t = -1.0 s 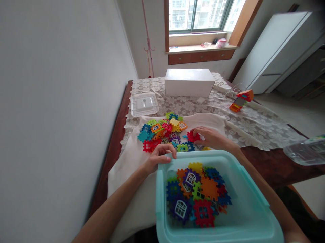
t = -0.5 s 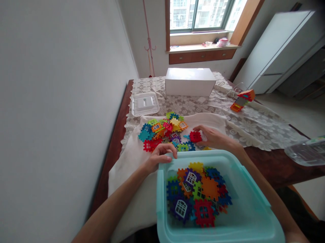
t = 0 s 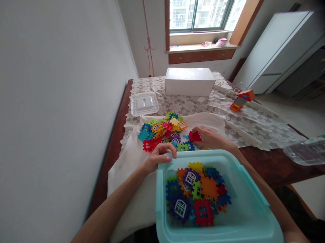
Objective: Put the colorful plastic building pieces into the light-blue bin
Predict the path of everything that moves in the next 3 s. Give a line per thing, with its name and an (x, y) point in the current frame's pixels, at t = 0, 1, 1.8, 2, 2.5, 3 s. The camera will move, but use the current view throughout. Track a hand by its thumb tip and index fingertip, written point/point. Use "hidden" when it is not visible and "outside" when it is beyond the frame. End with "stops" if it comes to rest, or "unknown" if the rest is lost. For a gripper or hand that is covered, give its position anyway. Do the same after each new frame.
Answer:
light-blue plastic bin: (213, 197) (213, 197) (212, 204) (212, 205) (213, 208) (213, 208)
red building piece: (195, 136) (194, 190) stops
gray window building piece: hidden (199, 143) (200, 141) (200, 140) (199, 131) (190, 150)
left hand: (172, 162)/(172, 159) (172, 163)/(172, 160) (174, 180)/(170, 170) (175, 181)/(170, 170) (174, 189)/(170, 175) (174, 188)/(170, 175)
right hand: (194, 142)/(195, 138) (202, 147)/(196, 142) (201, 146)/(196, 141) (200, 144)/(196, 138) (196, 135)/(196, 131) (189, 154)/(182, 151)

